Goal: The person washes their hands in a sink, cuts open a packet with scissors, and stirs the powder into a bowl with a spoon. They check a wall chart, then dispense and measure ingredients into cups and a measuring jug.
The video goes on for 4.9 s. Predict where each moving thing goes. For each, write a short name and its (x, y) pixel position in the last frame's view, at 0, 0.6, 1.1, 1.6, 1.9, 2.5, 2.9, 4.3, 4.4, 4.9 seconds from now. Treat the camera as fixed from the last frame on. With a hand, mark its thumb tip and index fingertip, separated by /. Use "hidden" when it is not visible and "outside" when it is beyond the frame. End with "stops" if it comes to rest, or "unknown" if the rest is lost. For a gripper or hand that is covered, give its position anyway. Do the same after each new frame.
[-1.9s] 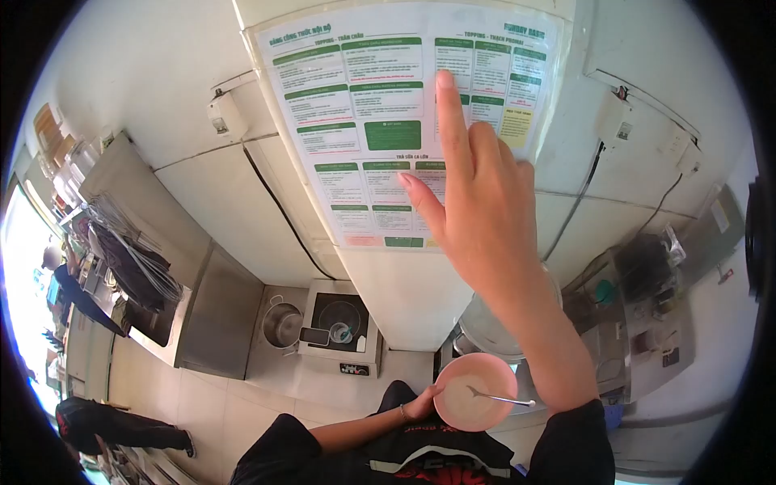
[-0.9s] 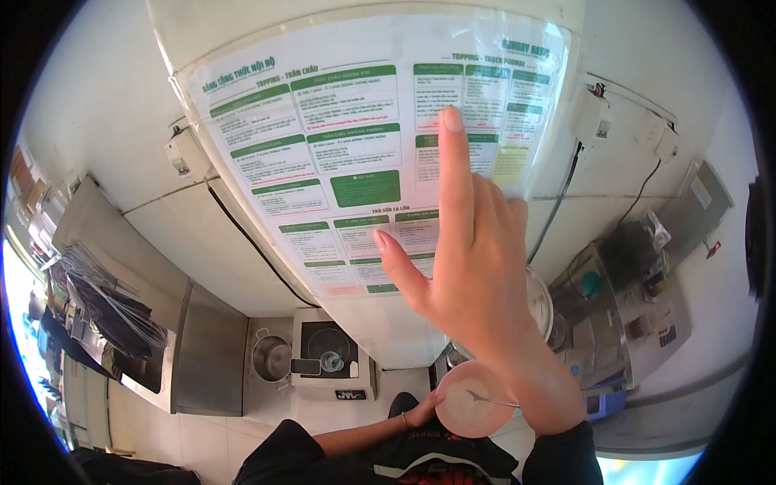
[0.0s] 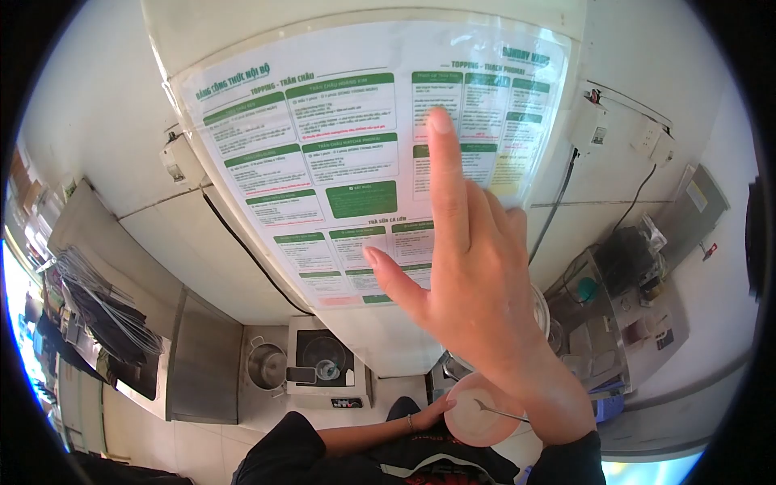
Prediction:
pink bowl with spoon: (484, 410) (478, 411) (480, 412) (481, 413) (484, 415) (401, 428) (439, 420) (653, 348) stops
small measuring jug of red drink: hidden hidden hidden hidden hidden hidden hidden (643, 317) (641, 321) (670, 366)
left hand: (454, 398)/(468, 392) (450, 402)/(463, 394) (451, 402)/(464, 395) (452, 405)/(465, 392) (454, 411)/(468, 394) (381, 438)/(383, 408) (424, 447)/(423, 424) (647, 330)/(644, 310) (644, 334)/(641, 312) (671, 374)/(666, 345)
right hand: (384, 253)/(438, 119) (402, 250)/(453, 131) (401, 249)/(440, 125) (389, 246)/(431, 116) (406, 242)/(426, 126) (474, 253)/(484, 212) (491, 447)/(492, 428) (663, 375)/(664, 375) (671, 367)/(672, 364) (699, 313)/(702, 303)

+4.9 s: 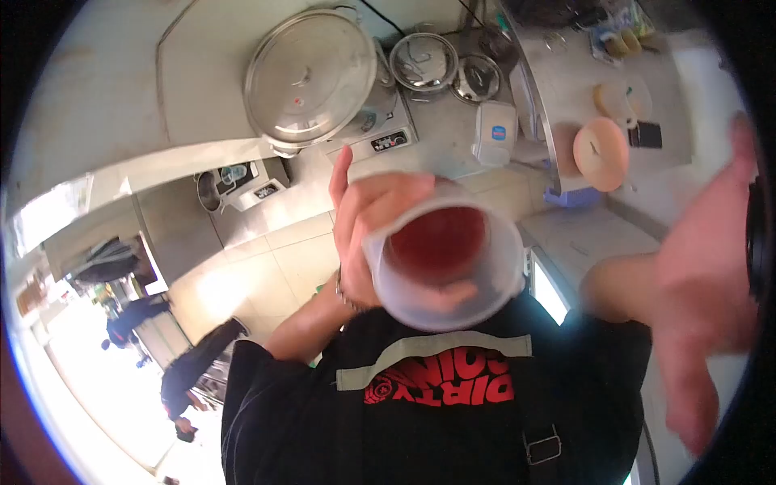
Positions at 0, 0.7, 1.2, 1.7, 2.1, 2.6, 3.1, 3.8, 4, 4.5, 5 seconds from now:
small measuring jug of red drink: (444, 257) (235, 463) outside outside hidden hidden hidden (363, 274) (405, 242) (485, 134) (565, 80)
left hand: (468, 272)/(425, 185) outside/(218, 432) outside unknown

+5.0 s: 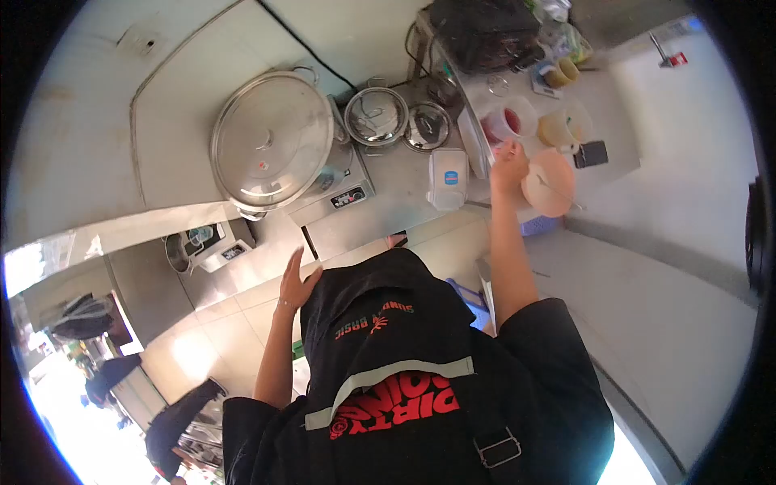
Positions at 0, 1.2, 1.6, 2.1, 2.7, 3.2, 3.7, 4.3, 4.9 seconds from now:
pair of clear cups with yellow syrup: hidden hidden hidden hidden hidden hidden hidden outside (169, 463)
left hand: (321, 270)/(301, 247) (244, 376)/(253, 367) (256, 394)/(263, 380) (266, 432)/(269, 426) outside outside outside outside/(232, 484) (188, 472)/(183, 470)
right hand: (506, 139)/(505, 143) (231, 333)/(234, 326) (207, 365)/(215, 354) (214, 424)/(214, 421) (277, 476)/(279, 473) outside outside outside/(190, 484) (172, 459)/(165, 458)

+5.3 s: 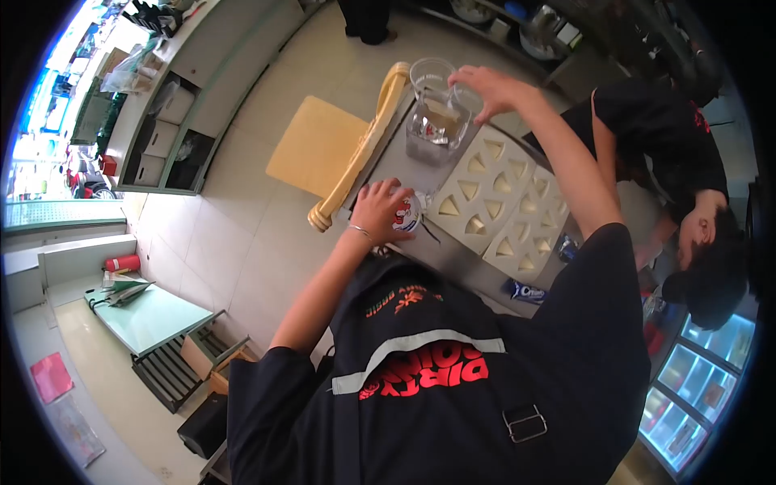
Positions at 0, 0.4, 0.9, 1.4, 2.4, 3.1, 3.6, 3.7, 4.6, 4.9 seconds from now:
round cheese box: (404, 212) (397, 215) (387, 206) (385, 220) (380, 206) (380, 206) hidden hidden hidden hidden
pair of clear cups with yellow syrup: (446, 87) (458, 77) (503, 89) (489, 298) (501, 403) (461, 480) outside outside outside outside
clear cup with dark contents: hidden hidden hidden (438, 88) (442, 98) (494, 84) (527, 461) (530, 475) outside outside
left hand: (401, 232)/(410, 188) (395, 234)/(408, 185) (417, 232)/(433, 186) (407, 226)/(423, 195) (408, 89)/(461, 80) (472, 90)/(531, 63) (517, 480)/(579, 452) outside/(574, 461) outside outside
right hand: (483, 120)/(452, 84) (489, 111)/(469, 71) (537, 133)/(532, 76) (483, 363)/(513, 318) (472, 433)/(509, 419) outside outside outside outside outside

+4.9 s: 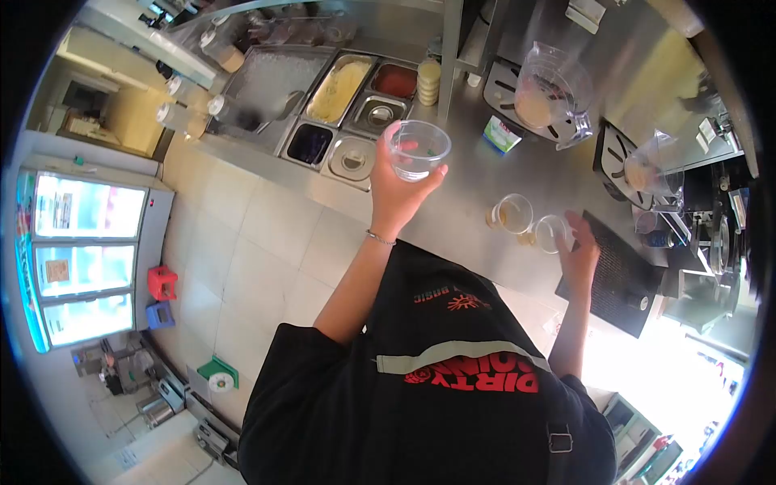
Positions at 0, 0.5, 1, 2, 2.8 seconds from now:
clear cup with dark contents: (416, 152) (407, 101) (413, 76) (438, 68) (439, 70)
large clear measuring pitcher: (552, 92) (553, 92) (594, 88) (590, 39) (587, 39)
left hand: (443, 171)/(400, 124) (424, 129)/(396, 76) (434, 107)/(399, 54) (461, 101)/(426, 41) (469, 109)/(433, 43)
right hand: (555, 240)/(572, 210) (574, 110)/(570, 115) (659, 104)/(645, 120) (653, 51)/(638, 59) (652, 49)/(638, 60)

